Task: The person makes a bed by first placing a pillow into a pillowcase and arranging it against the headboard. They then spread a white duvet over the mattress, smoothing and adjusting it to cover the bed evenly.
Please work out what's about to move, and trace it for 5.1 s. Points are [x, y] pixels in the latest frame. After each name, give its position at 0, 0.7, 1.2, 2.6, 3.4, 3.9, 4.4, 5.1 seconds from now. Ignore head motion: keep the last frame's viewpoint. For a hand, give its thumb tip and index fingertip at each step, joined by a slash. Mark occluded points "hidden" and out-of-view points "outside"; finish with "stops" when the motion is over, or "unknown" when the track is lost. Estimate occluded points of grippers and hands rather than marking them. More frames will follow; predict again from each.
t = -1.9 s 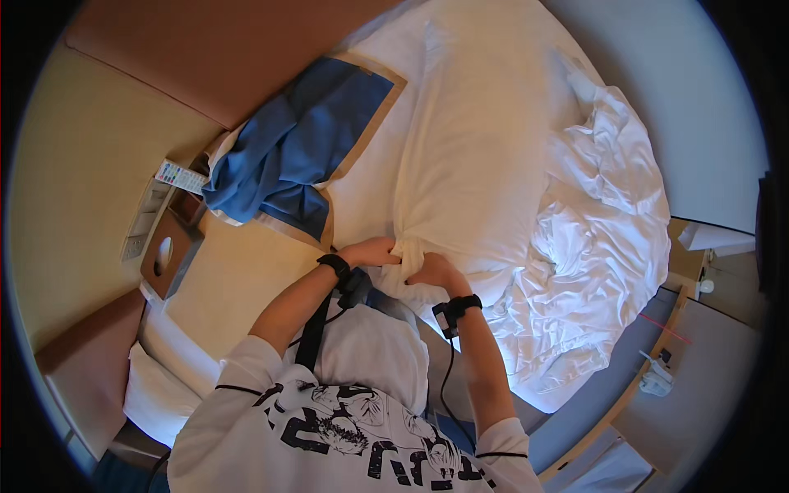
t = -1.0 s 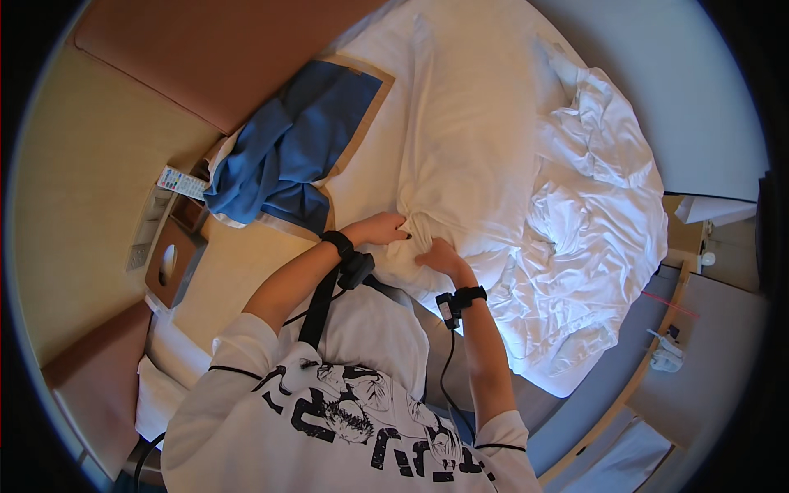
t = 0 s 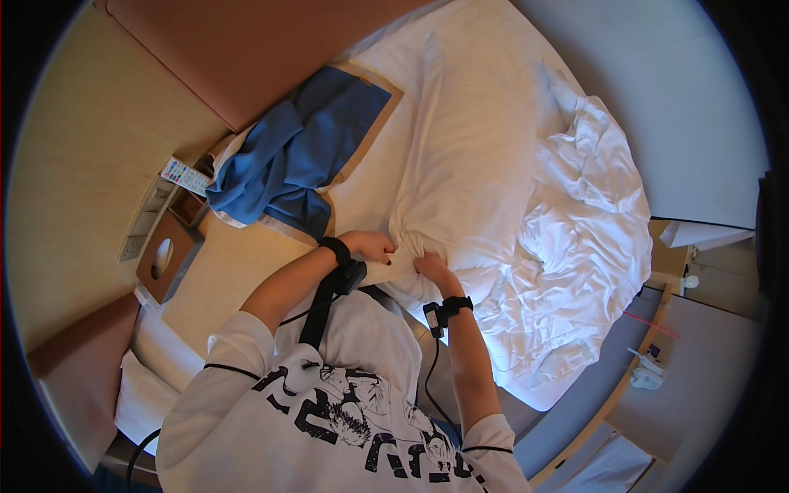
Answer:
left hand: [388, 264]/[382, 258] [384, 262]/[384, 258] [381, 264]/[380, 259] [403, 256]/[398, 251] [408, 253]/[402, 249] [410, 252]/[401, 247] [408, 256]/[402, 250] [401, 280]/[388, 276]
right hand: [414, 266]/[420, 267] [404, 279]/[418, 262] [413, 274]/[422, 266] stops

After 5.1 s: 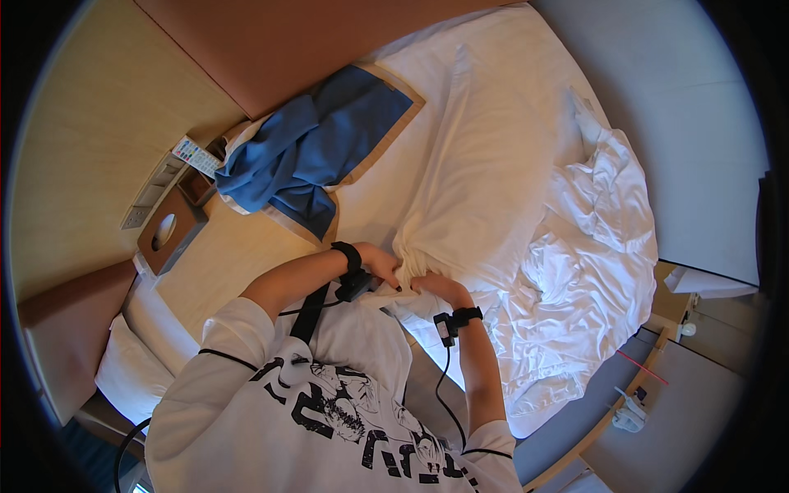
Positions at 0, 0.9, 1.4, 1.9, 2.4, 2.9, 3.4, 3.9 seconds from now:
white pillow in pillowcase: [483, 170] [484, 168] [483, 166] [482, 167] [479, 169] [478, 169] [480, 175] [487, 192]
left hand: [395, 290]/[384, 283] [385, 273]/[387, 274] [386, 272]/[389, 274] [380, 293]/[377, 283] [371, 288]/[372, 281] [363, 287]/[366, 278] stops
right hand: [412, 289]/[412, 284] [406, 295]/[407, 279] [409, 292]/[415, 287] [405, 294]/[406, 288] [400, 286]/[402, 275] [398, 282]/[409, 274] [432, 279]/[435, 266] [437, 286]/[442, 275]

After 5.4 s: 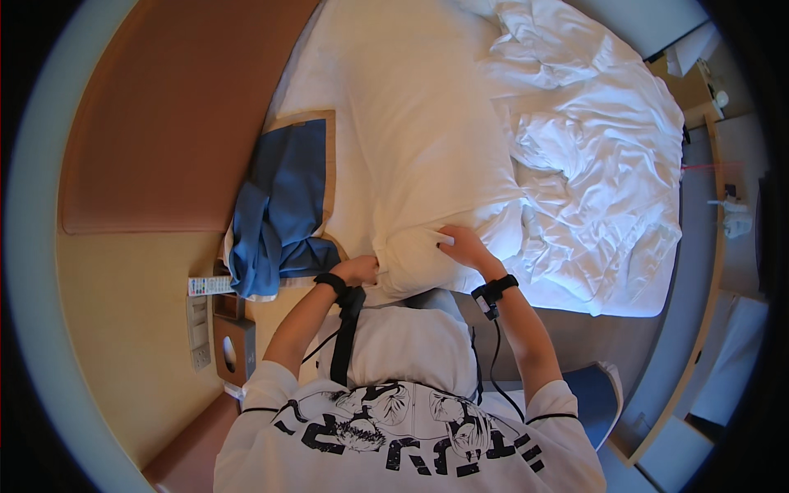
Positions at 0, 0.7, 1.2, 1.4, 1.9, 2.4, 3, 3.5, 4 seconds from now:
white pillow in pillowcase: [425, 142] [433, 151] [445, 150] [442, 147] [445, 150] [465, 152] stops
left hand: [374, 281]/[384, 267] [485, 243]/[487, 221] [506, 238]/[490, 230] [488, 233]/[470, 232] [474, 219]/[458, 225] [497, 236]/[479, 228] [490, 220]/[480, 222] [477, 215]/[466, 219] [494, 229]/[481, 223]
right hand: [443, 243]/[441, 235] [522, 266]/[522, 260] [512, 264]/[508, 261] [508, 273]/[502, 272] [509, 253]/[504, 253] [508, 247]/[499, 244] [510, 244]/[501, 241] [518, 239]/[508, 237] [509, 237]/[495, 236]

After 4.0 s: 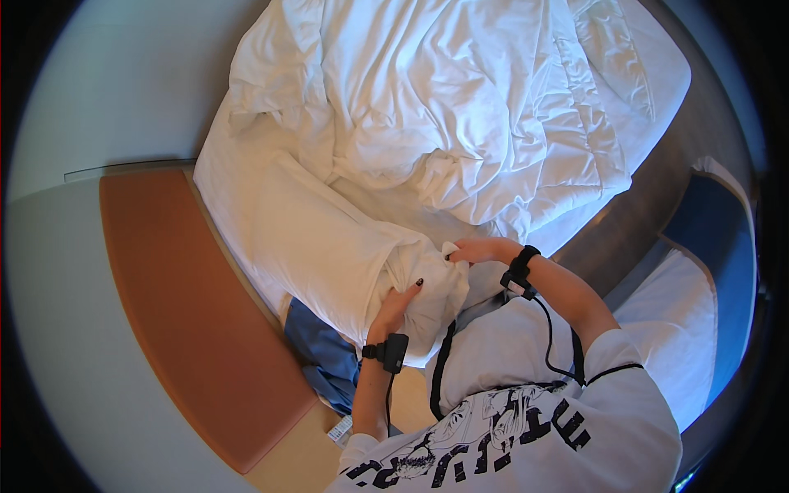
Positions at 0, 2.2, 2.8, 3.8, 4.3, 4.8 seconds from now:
left hand: [419, 284]/[418, 275] [419, 275]/[424, 269] [435, 284]/[431, 270] [434, 283]/[438, 281] [445, 273]/[446, 272] [432, 305]/[426, 297]
right hand: [449, 260]/[444, 264] [448, 253]/[441, 255] [446, 257]/[437, 257] [468, 248]/[468, 243] [485, 239]/[484, 232] [506, 226]/[503, 225]

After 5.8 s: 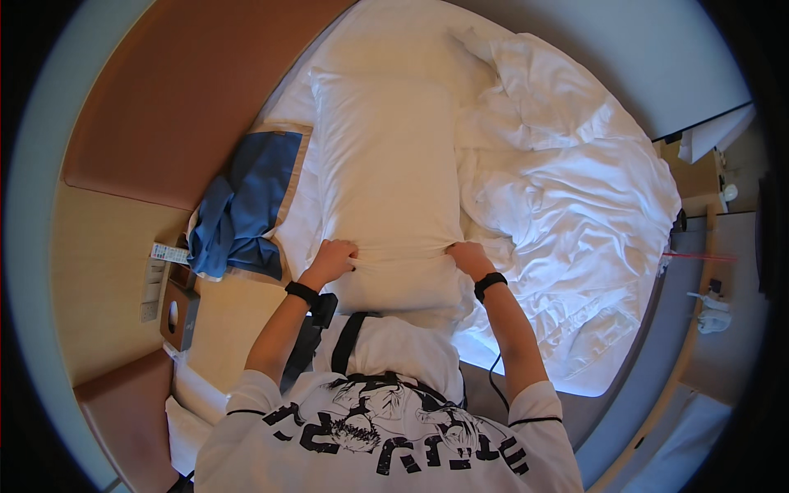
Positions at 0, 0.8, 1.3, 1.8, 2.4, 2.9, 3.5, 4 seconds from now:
white pillow in pillowcase: [390, 179] [384, 186] [384, 185] [381, 192] [382, 186] [380, 180] stops
left hand: [352, 267]/[353, 258] [304, 244]/[298, 227] [328, 295]/[322, 278] [319, 297]/[318, 279] [288, 289]/[290, 278] [356, 268]/[358, 259] [339, 245]/[340, 236] [326, 272]/[328, 272]
right hand: [455, 256]/[450, 255] [441, 249]/[441, 234] [429, 299]/[446, 282] [430, 302]/[435, 292] [453, 309]/[458, 304] [407, 280]/[403, 268] [421, 244]/[420, 236] [419, 285]/[422, 285]

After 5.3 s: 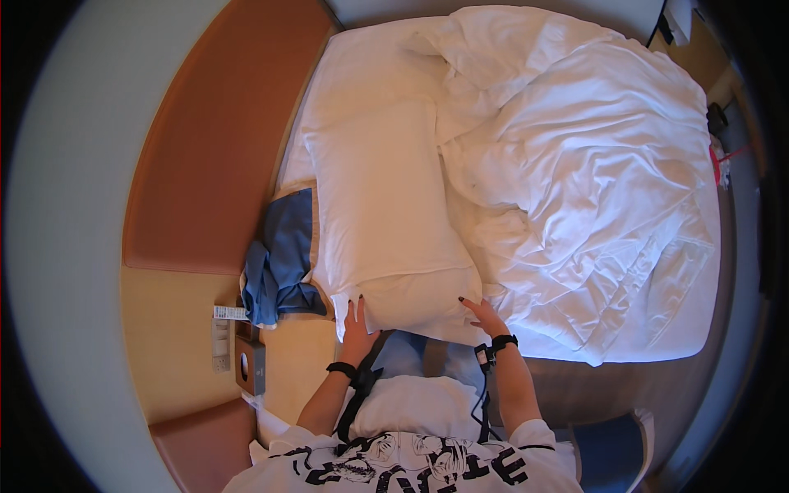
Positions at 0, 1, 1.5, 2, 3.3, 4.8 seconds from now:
white pillow in pillowcase: [388, 216] [271, 199] [305, 202] [372, 205] [396, 211] [385, 198]
left hand: [380, 332]/[361, 299] [325, 280]/[322, 266] [352, 302]/[359, 297] [320, 304]/[311, 292] [304, 298]/[305, 294] [345, 256]/[323, 225]
right hand: [463, 302]/[469, 295] [235, 311]/[240, 309] [261, 308]/[264, 297] [417, 295]/[431, 281] [442, 347]/[445, 353] [423, 326]/[430, 328]

